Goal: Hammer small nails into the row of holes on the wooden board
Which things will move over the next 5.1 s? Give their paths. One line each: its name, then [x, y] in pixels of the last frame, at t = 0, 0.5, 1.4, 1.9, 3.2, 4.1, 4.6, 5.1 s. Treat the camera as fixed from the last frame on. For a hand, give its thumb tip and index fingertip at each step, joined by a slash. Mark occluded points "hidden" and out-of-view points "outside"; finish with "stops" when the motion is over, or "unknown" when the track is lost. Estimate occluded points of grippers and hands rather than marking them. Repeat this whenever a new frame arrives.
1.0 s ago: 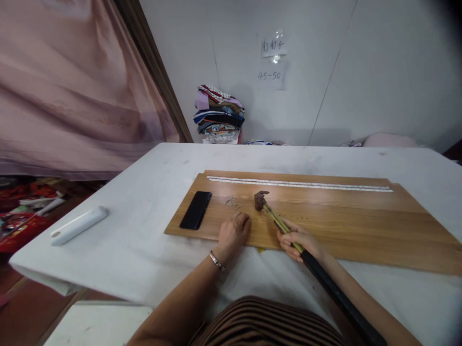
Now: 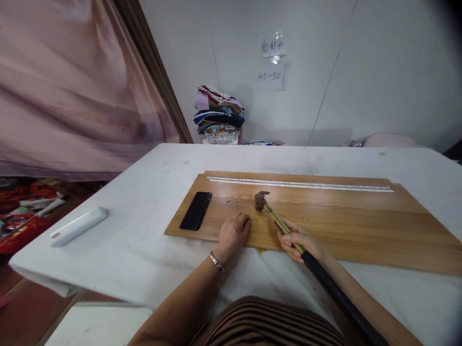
claw hammer with black grip: [308, 259] [308, 259] [307, 262] [307, 263] [304, 265] [304, 268] [304, 266] [303, 262]
left hand: [249, 221]/[250, 225] [248, 221]/[249, 225] [249, 221]/[250, 224] [249, 221]/[250, 224] [248, 221]/[251, 223] [248, 222]/[251, 224] [248, 222]/[251, 224] [253, 214]/[255, 214]
right hand: [284, 240]/[274, 223] [284, 240]/[274, 224] [283, 240]/[279, 231] [282, 241]/[279, 232] [279, 240]/[274, 228] [281, 244]/[274, 230] [282, 242]/[279, 232] [280, 236]/[271, 215]

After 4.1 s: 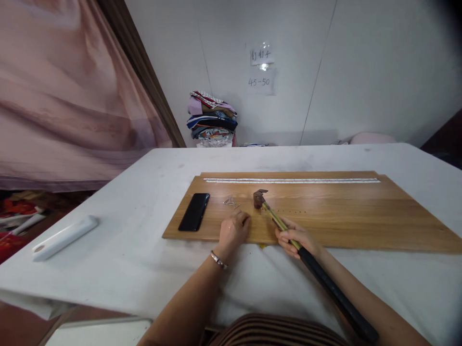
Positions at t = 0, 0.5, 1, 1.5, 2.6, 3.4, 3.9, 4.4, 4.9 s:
claw hammer with black grip: [305, 257] [305, 255] [303, 251] [248, 228] [226, 261] [226, 257] stops
left hand: [247, 219]/[250, 222] [248, 219]/[251, 222] [252, 210]/[254, 210] [250, 173]/[255, 178] [256, 209]/[254, 215] [258, 207]/[253, 215] [259, 206]/[255, 214] stops
right hand: [281, 236]/[274, 223] [282, 234]/[278, 225] [279, 227]/[270, 210] unknown

